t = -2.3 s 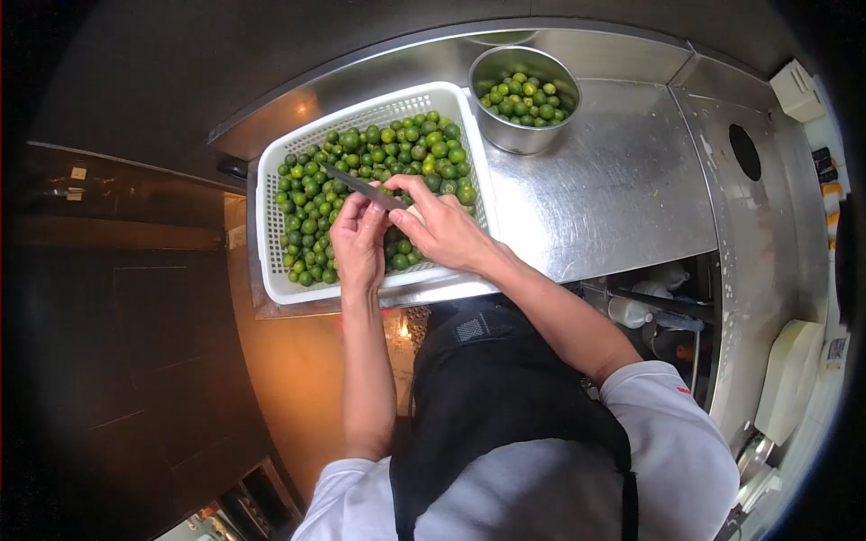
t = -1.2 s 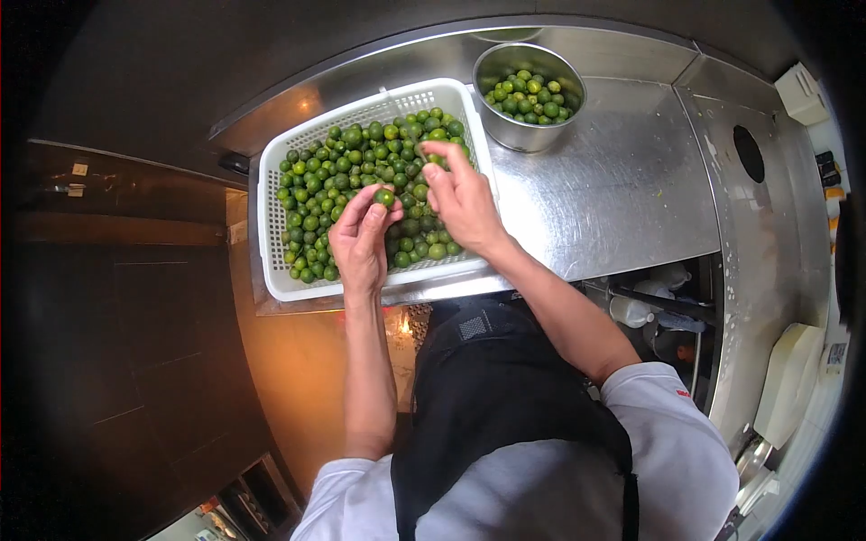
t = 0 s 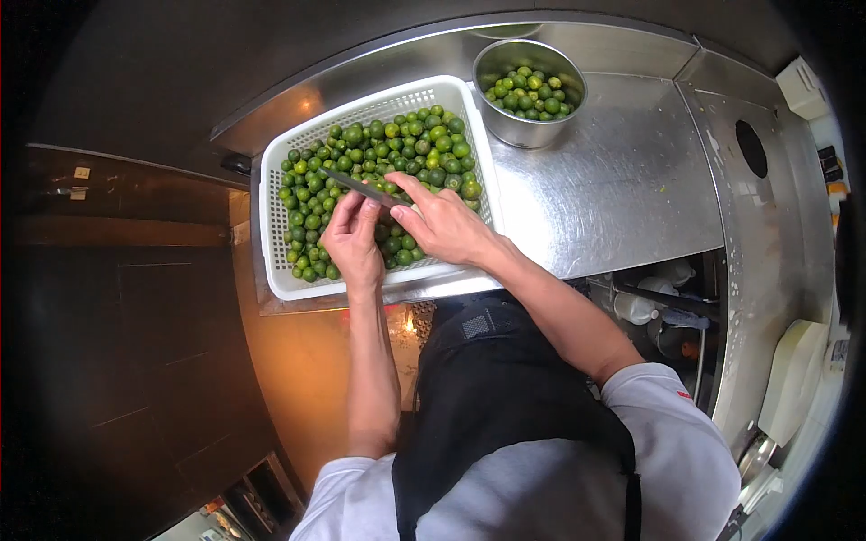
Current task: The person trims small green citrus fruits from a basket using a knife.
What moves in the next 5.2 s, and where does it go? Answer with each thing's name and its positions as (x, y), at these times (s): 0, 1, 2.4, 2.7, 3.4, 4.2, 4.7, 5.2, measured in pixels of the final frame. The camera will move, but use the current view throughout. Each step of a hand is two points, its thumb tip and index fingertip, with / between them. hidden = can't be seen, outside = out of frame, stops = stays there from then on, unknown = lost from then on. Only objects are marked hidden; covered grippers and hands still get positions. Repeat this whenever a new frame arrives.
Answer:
white-handled knife: (394, 203) (440, 181) (398, 210) (396, 210) (391, 197) (444, 171) stops
small green citrus fruit: (367, 197) (304, 192) hidden hidden hidden hidden hidden hidden
small green citrus fruit: hidden hidden (369, 206) (355, 205) (381, 204) (375, 200) (363, 186) (347, 60)
left hand: (370, 201)/(362, 185) (311, 195)/(292, 186) (369, 203)/(362, 186) (353, 200)/(348, 189) (383, 212)/(371, 195) (378, 206)/(363, 194) (370, 184)/(360, 184) (355, 71)/(317, 48)
right hand: (399, 211)/(396, 176) (439, 160)/(426, 168) (399, 217)/(395, 179) (399, 218)/(392, 183) (399, 202)/(392, 192) (447, 155)/(428, 168) stops

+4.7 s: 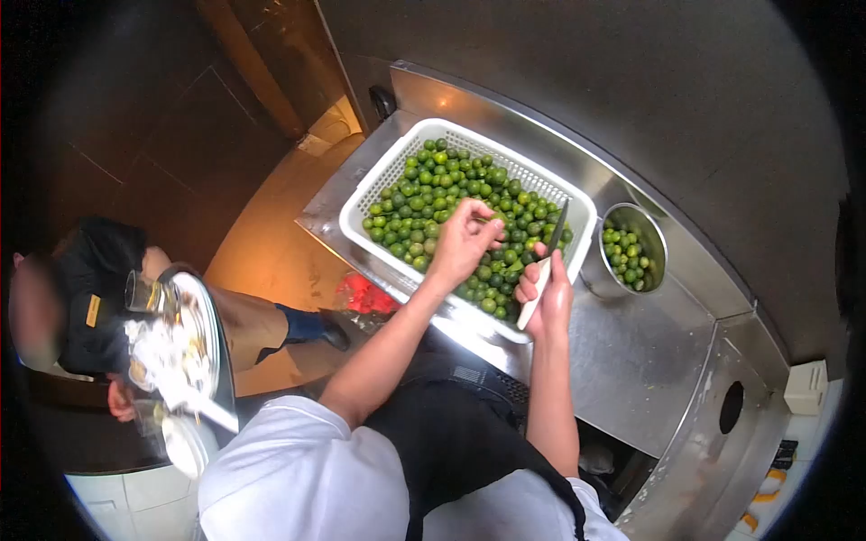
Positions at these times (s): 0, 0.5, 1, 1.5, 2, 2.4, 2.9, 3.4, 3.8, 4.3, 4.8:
white-handled knife: (548, 258) (544, 262) (545, 259) (546, 259) (505, 256) (508, 256) (516, 254) (502, 256) (506, 253) (536, 259) (542, 269)
small green citrus fruit: (492, 220) (589, 155) hidden hidden hidden hidden hidden hidden hidden hidden hidden
small green citrus fruit: hidden hidden hidden hidden (491, 239) (489, 239) (497, 237) (479, 231) (489, 234) (469, 207) hidden
left hand: (499, 224)/(491, 217) (589, 167)/(582, 128) (470, 209)/(475, 200) (488, 191)/(487, 183) (495, 251)/(497, 222) (492, 247)/(496, 228) (495, 242)/(498, 223) (483, 234)/(483, 221) (487, 236)/(485, 219) (472, 213)/(465, 196) (511, 198)/(514, 190)
right hand: (559, 251)/(538, 246) (552, 252)/(536, 249) (556, 251)/(537, 249) (556, 251)/(537, 246) (504, 262)/(518, 238) (504, 264)/(517, 239) (513, 260)/(538, 234) (501, 263)/(516, 236) (506, 261)/(515, 240) (545, 249)/(527, 244) (553, 256)/(536, 252)

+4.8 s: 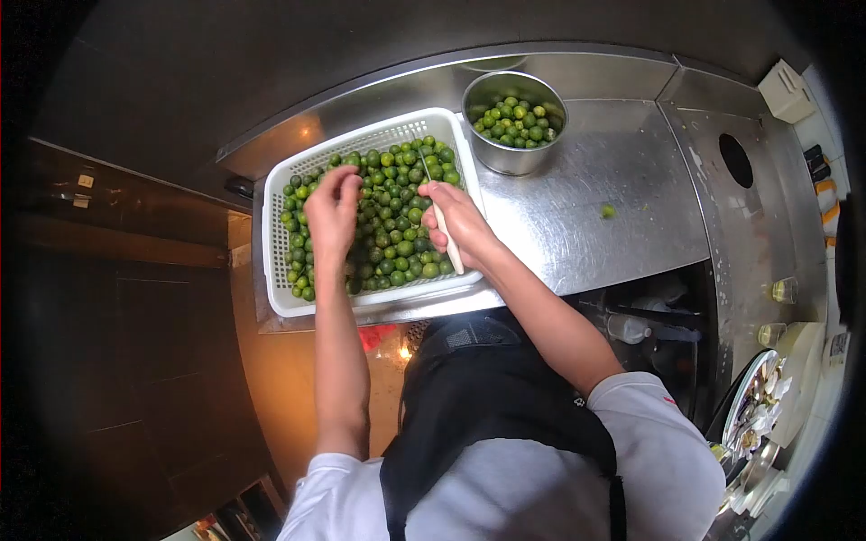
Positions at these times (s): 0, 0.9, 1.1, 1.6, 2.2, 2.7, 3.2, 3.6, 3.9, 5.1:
white-handled knife: (436, 203) (466, 193) (467, 193) (467, 185) (472, 183) (408, 186) (445, 200) (420, 208) (429, 201) (416, 180)
small green citrus fruit: hidden hidden hidden hidden hidden (376, 210) (264, 335) hidden hidden hidden
left hand: (356, 177)/(356, 167) (426, 196)/(422, 176) (434, 193)/(428, 176) (425, 197)/(424, 172) (419, 208)/(424, 180) (371, 216)/(375, 194) (267, 333)/(262, 333) (408, 524)/(411, 534) (291, 417)/(283, 420) (382, 212)/(380, 196)
right hand: (431, 186)/(420, 194) (464, 200)/(465, 189) (466, 199)/(467, 189) (464, 195)/(469, 181) (472, 175)/(455, 174) (410, 188)/(398, 185) (421, 186)/(411, 182) (401, 193)/(396, 191) (416, 179)/(411, 177) (415, 185)/(408, 173)

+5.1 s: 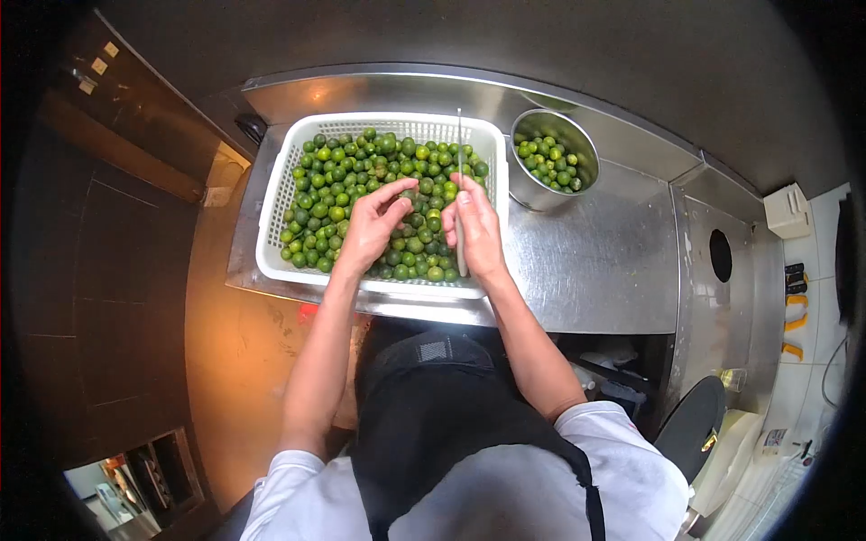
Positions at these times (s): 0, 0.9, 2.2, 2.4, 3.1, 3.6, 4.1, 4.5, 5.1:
white-handled knife: (460, 189) (415, 201) (410, 205) (410, 202) (443, 202) (460, 206) (456, 211) (452, 206) (449, 176)
small green citrus fruit: hidden (403, 190) (385, 181) (393, 186) (374, 165) hidden hidden hidden hidden
small green citrus fruit: hidden hidden hidden hidden hidden hidden (351, 163) (238, 411) hidden
left hand: (413, 207)/(415, 190) (406, 192)/(415, 175) (384, 180)/(387, 169) (391, 188)/(394, 177) (376, 168)/(370, 154) (373, 137)/(376, 136) (355, 170)/(353, 157) (245, 407)/(242, 413) (230, 352)/(231, 351)
right hand: (461, 194)/(453, 179) (413, 208)/(425, 182) (409, 215)/(421, 184) (410, 209)/(420, 180) (450, 191)/(432, 192) (467, 193)/(450, 198) (462, 193)/(446, 196) (452, 190)/(433, 193) (456, 158)/(436, 159)

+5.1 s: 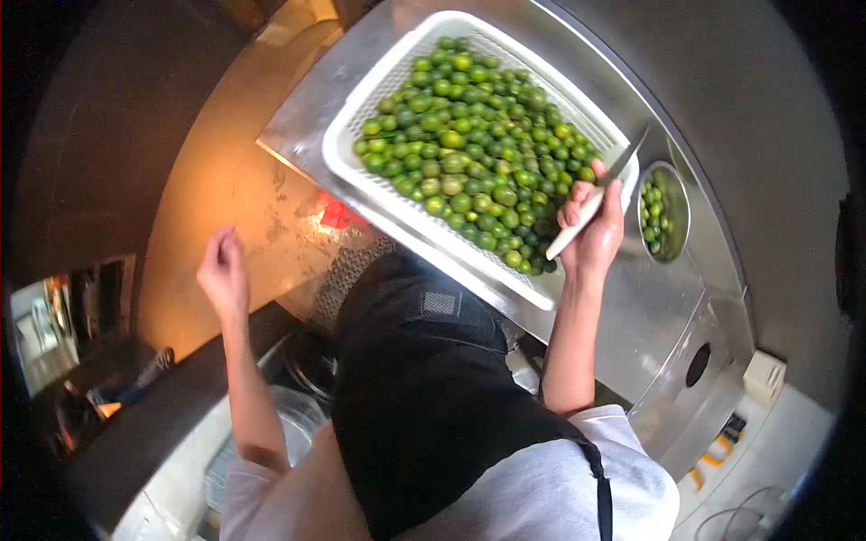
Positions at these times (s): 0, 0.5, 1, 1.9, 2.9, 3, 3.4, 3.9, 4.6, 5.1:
white-handled knife: (599, 191) (608, 198) (597, 213) (603, 232) (595, 244) (594, 238) (593, 227) (594, 216) (579, 218) (586, 214)
small green citrus fruit: hidden hidden (594, 179) (593, 198) (575, 167) (573, 165) (567, 154) (577, 157) (583, 156) (584, 171)
left hand: (233, 236)/(234, 233) (502, 178)/(509, 154) (593, 182)/(600, 168) (593, 195)/(602, 189) (555, 144)/(560, 136) (560, 154)/(565, 145) (565, 156)/(570, 147) (576, 165)/(582, 144) (582, 149)/(585, 142) (585, 169)/(588, 159)
right hand: (620, 183)/(594, 162) (615, 199)/(604, 182) (598, 218)/(600, 203) (603, 230)/(617, 214) (585, 251)/(579, 247) (583, 244)/(577, 241) (578, 233)/(583, 231) (565, 230)/(567, 231) (575, 220)/(597, 208) (583, 221)/(595, 207)

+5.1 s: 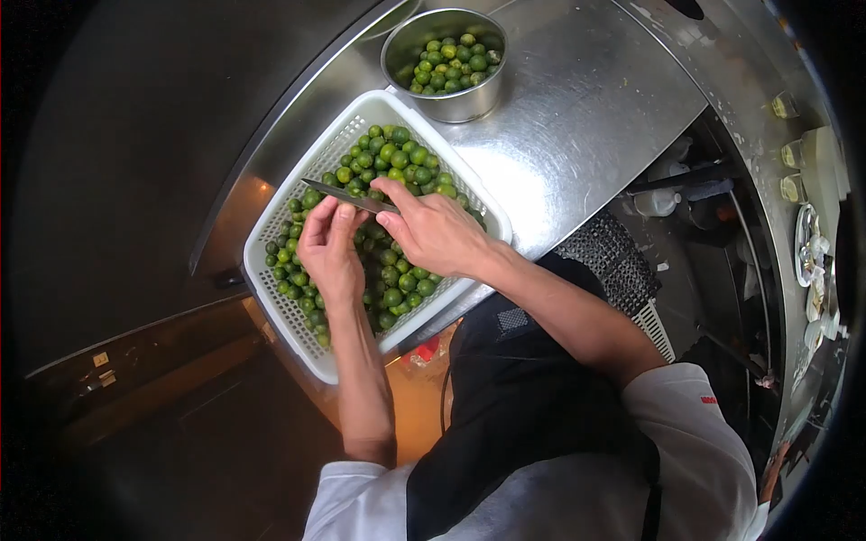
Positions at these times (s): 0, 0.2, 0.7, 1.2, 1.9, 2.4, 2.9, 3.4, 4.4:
white-handled knife: (386, 210) (383, 212) (398, 195) (419, 185) (380, 207) (390, 191) (379, 208) (382, 200) (395, 191)
small green citrus fruit: (346, 203) (330, 203) (307, 202) hidden hidden hidden hidden hidden hidden
small green citrus fruit: hidden hidden hidden hidden (357, 197) (370, 195) (346, 197) (358, 190) (274, 106)
left hand: (341, 207)/(337, 195) (330, 208)/(325, 194) (303, 209)/(296, 198) (318, 157)/(312, 144) (357, 203)/(356, 181) (358, 205)/(362, 183) (347, 200)/(346, 181) (349, 200)/(346, 187) (277, 115)/(262, 97)
right hand: (385, 221)/(386, 188) (386, 216)/(387, 187) (396, 182)/(379, 194) (413, 170)/(405, 183) (377, 217)/(372, 180) (394, 190)/(393, 160) (379, 220)/(380, 170) (385, 208)/(380, 171) (390, 187)/(387, 183)

